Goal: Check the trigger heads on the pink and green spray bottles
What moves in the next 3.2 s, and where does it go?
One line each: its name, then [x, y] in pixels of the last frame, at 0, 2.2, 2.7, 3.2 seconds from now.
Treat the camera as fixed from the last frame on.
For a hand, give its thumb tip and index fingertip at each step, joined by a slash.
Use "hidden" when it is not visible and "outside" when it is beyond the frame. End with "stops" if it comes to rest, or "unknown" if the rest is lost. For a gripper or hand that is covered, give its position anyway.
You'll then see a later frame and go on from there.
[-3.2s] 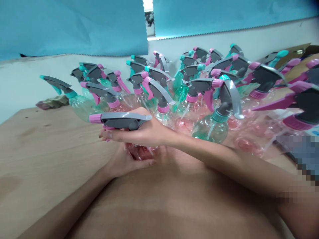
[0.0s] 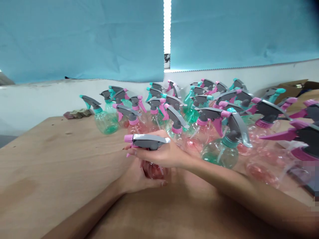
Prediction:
pink spray bottle: [153, 161] [153, 165] [153, 166] [161, 160]
right hand: [127, 157]/[126, 152] [130, 163]/[126, 163] [127, 166]/[121, 154] [149, 139]/[133, 136]

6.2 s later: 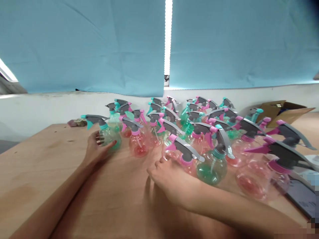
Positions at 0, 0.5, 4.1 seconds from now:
pink spray bottle: [183, 163] [188, 164] [190, 156]
green spray bottle: [108, 134] [108, 135] [156, 175]
right hand: [169, 185]/[157, 178] [169, 183]/[160, 168] [124, 181]/[127, 177]

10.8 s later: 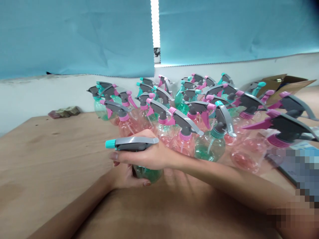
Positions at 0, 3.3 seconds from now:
right hand: [108, 168]/[117, 164] [111, 162]/[121, 165]

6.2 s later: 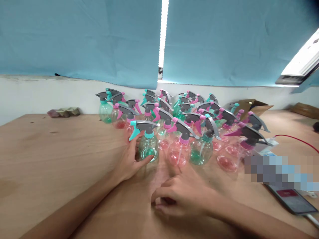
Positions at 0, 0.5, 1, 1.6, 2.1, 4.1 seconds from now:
left hand: [151, 154]/[143, 134] [145, 152]/[141, 137] [137, 153]/[136, 141] [142, 147]/[140, 136] [143, 147]/[141, 136] unknown
right hand: [160, 209]/[156, 208] [127, 206]/[128, 198] [123, 213]/[123, 203] [121, 204]/[121, 199] [121, 203]/[123, 199] [117, 209]/[121, 201]

